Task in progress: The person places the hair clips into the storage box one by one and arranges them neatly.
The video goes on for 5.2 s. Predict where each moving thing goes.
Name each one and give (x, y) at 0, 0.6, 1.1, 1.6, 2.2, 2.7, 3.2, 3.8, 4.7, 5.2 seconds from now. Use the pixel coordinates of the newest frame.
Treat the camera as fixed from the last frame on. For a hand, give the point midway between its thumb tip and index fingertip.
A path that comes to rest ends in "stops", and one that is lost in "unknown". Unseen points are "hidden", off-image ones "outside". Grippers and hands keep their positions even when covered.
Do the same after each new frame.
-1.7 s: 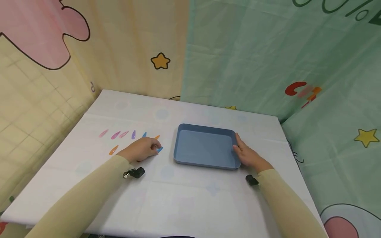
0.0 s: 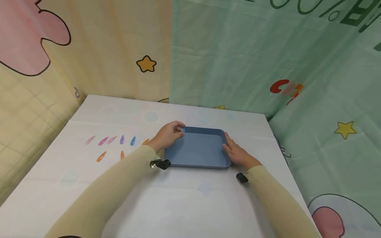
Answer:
blue hair clip: (183, 130) (196, 131) (205, 133) (211, 135) (215, 139) (217, 140) stops
left hand: (183, 130) (195, 131) (204, 133) (211, 134) (214, 139) (216, 140) stops

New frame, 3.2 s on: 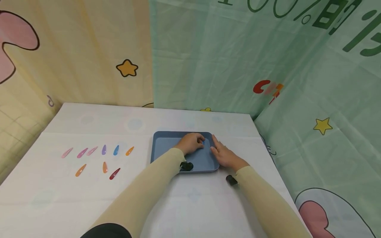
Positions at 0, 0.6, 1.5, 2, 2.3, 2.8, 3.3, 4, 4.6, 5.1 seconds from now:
left hand: (203, 144) (204, 145) (204, 145) (204, 145) (201, 142) (184, 136) (140, 140) (113, 171) (114, 176) (115, 175)

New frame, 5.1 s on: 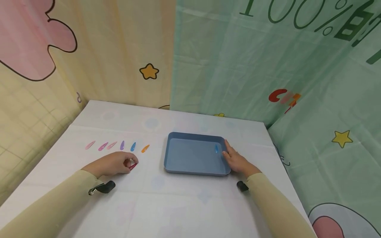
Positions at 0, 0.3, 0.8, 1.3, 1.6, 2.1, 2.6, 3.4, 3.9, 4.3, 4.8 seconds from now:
red hair clip: (133, 167) (133, 167) (135, 161) (142, 151) (147, 144) (165, 137) (186, 138) (205, 142) (210, 143) (213, 145) (213, 147)
left hand: (131, 170) (131, 170) (133, 164) (139, 152) (148, 147) (168, 139) (188, 140) (205, 142) (211, 145) (213, 146) (213, 148)

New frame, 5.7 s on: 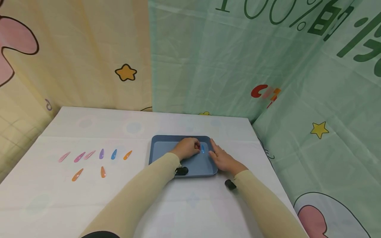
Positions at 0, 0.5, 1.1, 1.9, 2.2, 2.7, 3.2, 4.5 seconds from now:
left hand: (199, 149) (199, 149) (199, 149) (199, 149) (199, 149) (199, 149) (196, 148) (148, 133)

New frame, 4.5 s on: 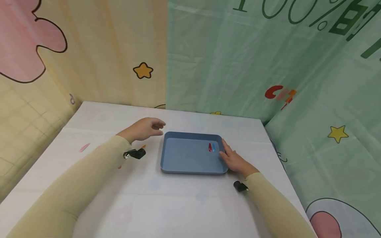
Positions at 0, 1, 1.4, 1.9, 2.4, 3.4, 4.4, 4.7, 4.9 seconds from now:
orange hair clip: (143, 147) (143, 147) (143, 147) (143, 147) (143, 147) (146, 137) (163, 132) (170, 133) (174, 134)
left hand: (162, 130) (141, 146) (142, 148) (143, 149) (144, 149) (147, 138) (164, 133) (170, 134) (175, 134)

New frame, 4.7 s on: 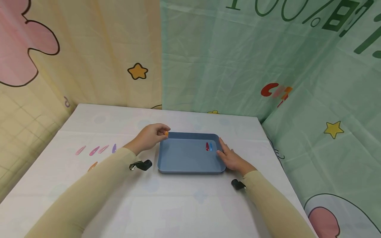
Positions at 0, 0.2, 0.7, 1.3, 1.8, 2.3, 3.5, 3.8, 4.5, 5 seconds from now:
orange hair clip: (166, 134) (171, 134) (181, 136) (192, 136) (197, 138) (200, 140) (204, 145) stops
left hand: (167, 134) (171, 135) (182, 136) (192, 137) (197, 138) (201, 140) (205, 146) stops

